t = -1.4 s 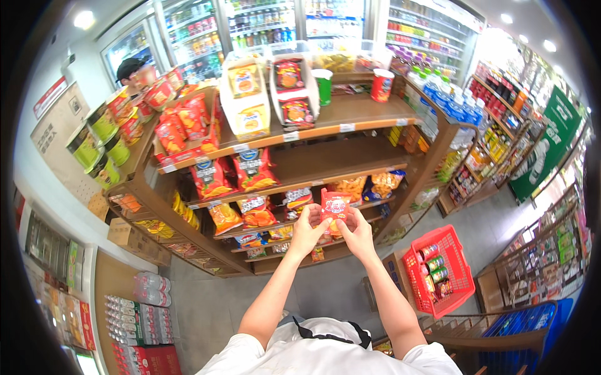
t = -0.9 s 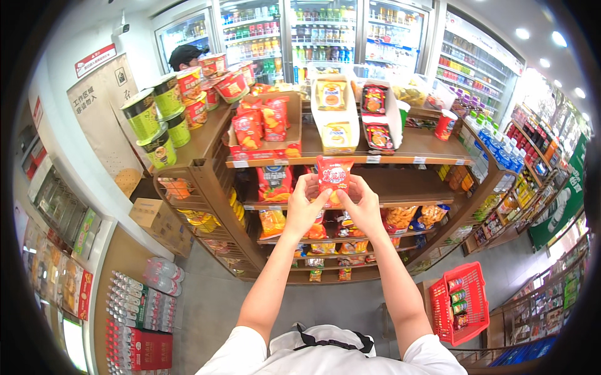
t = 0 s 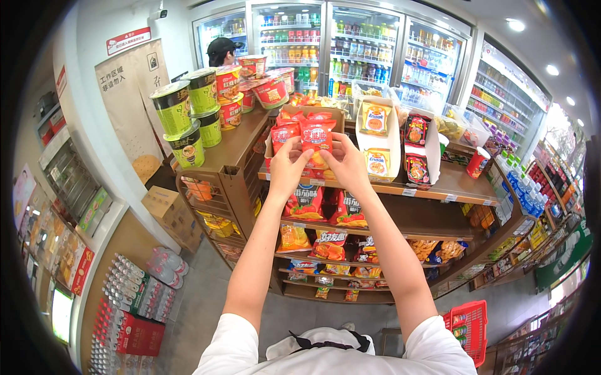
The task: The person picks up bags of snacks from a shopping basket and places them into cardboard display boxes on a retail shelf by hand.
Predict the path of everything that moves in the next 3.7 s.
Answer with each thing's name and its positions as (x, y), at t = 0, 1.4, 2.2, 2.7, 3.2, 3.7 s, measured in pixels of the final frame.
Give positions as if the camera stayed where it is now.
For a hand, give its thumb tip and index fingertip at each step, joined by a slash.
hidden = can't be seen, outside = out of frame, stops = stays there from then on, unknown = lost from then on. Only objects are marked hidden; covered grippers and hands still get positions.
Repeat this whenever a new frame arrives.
left hand: (310, 152)/(299, 139) (301, 157)/(295, 143) (373, 205)/(372, 190) (453, 258)/(455, 250) (488, 297)/(489, 294) (489, 311)/(489, 312)
right hand: (321, 153)/(329, 138) (328, 150)/(334, 141) (402, 219)/(405, 212) (477, 275)/(476, 271) (507, 325)/(508, 320) (501, 345)/(501, 342)

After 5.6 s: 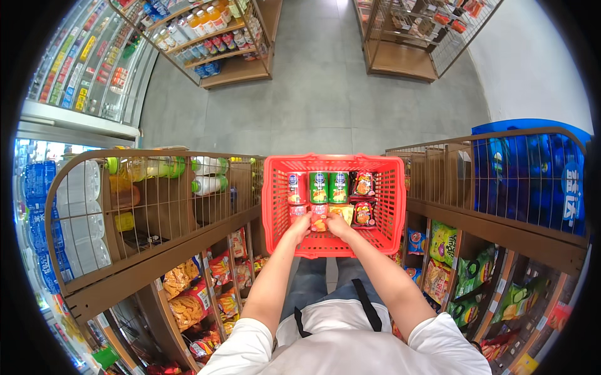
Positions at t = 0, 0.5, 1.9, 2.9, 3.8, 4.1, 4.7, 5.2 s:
small red snack bag: (319, 217) (319, 217) (301, 255) (229, 359) outside outside outside outside
left hand: (311, 211)/(315, 214) (318, 220)/(316, 218) (300, 263)/(285, 250) (238, 361)/(226, 358) outside outside outside outside
right hand: (324, 219)/(322, 217) (322, 220)/(327, 218) (310, 260)/(318, 242) (241, 362)/(235, 355) outside outside outside outside

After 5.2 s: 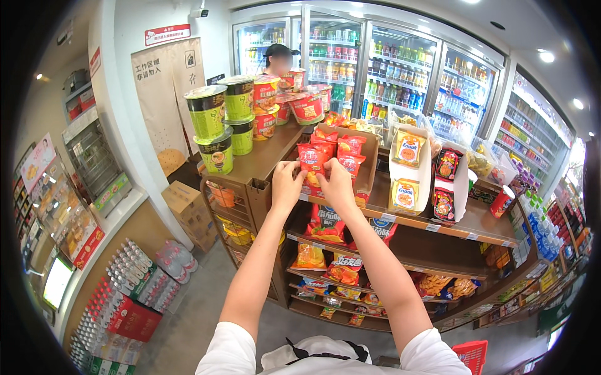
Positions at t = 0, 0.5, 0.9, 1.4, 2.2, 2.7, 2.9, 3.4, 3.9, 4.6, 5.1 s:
left hand: (304, 171)/(298, 164) (304, 177)/(294, 161) (322, 206)/(317, 189) (406, 240)/(409, 227) (487, 331)/(490, 327) (483, 355)/(485, 353) (484, 351)/(485, 351) (481, 351)/(481, 352) (455, 355)/(454, 354) (431, 357)/(427, 358) (429, 364)/(426, 362)
right hand: (319, 174)/(327, 168) (322, 183)/(326, 174) (352, 208)/(357, 198) (431, 247)/(433, 237) (501, 350)/(503, 345) outside outside outside outside (440, 374)/(436, 373) (429, 366)/(424, 368)

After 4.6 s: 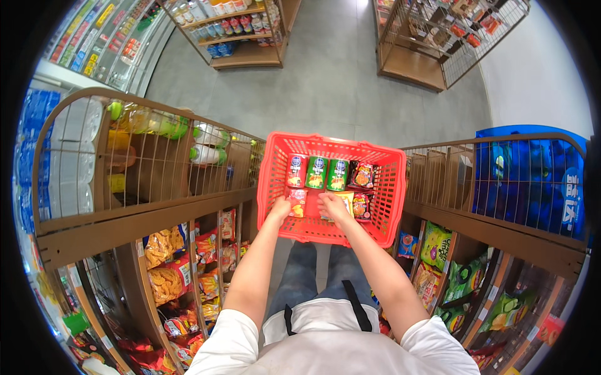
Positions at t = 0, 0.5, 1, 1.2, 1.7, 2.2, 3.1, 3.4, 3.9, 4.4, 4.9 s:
small red snack bag: (297, 202) (301, 204) (301, 201) (303, 200) (304, 205) (286, 227) (242, 308) (212, 334) outside outside outside
left hand: (290, 199)/(292, 199) (301, 205)/(298, 205) (303, 206)/(295, 200) (303, 202)/(298, 196) (307, 205)/(306, 195) (291, 222)/(288, 208) (250, 296)/(243, 285) (220, 323)/(210, 314) (189, 371)/(181, 362) outside outside
right hand: (320, 195)/(318, 196) (303, 207)/(307, 205) (303, 204)/(305, 203) (306, 203)/(309, 198) (311, 207)/(322, 195) (298, 221)/(309, 203) (254, 295)/(250, 284) (223, 321)/(217, 311) (191, 369)/(181, 360) outside outside

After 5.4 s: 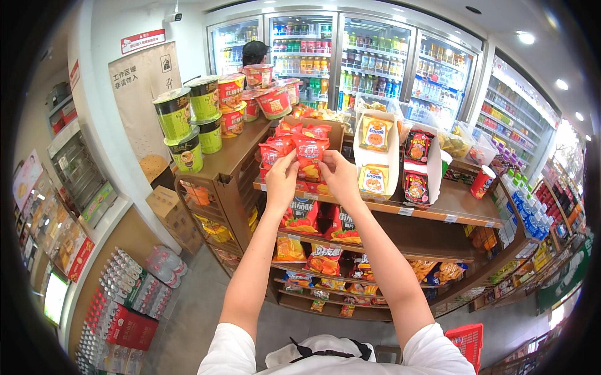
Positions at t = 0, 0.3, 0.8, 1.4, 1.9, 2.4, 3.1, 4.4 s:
small red snack bag: (309, 156) (307, 161) (303, 166) stops
left hand: (296, 163)/(294, 150) (295, 169)/(290, 154) (296, 173)/(288, 159) (293, 181)/(290, 170) (310, 209)/(310, 196) (378, 258)/(380, 248) (456, 334)/(461, 326) (453, 353)/(453, 355)
right hand: (321, 164)/(324, 156) (314, 169)/(318, 164) (312, 173)/(315, 171) (316, 176)/(316, 171) (338, 214)/(341, 201) (420, 281)/(424, 271) (485, 360)/(488, 355) outside

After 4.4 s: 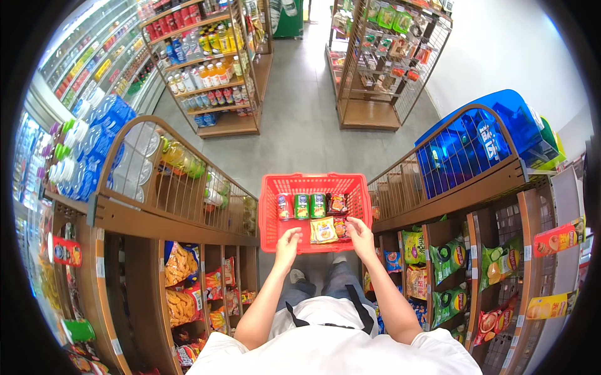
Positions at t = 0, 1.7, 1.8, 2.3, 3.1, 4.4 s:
yellow and white snack bag: (323, 230) (316, 219) (312, 217) (292, 211) (252, 283) hidden
left hand: (298, 234)/(301, 229) (308, 225)/(302, 217) (304, 223)/(299, 216) (284, 220)/(279, 211) (251, 293)/(241, 287) unknown
right hand: (349, 225)/(348, 218) (326, 226)/(329, 218) (323, 223)/(327, 213) (304, 212)/(305, 203) (263, 275)/(259, 264) unknown

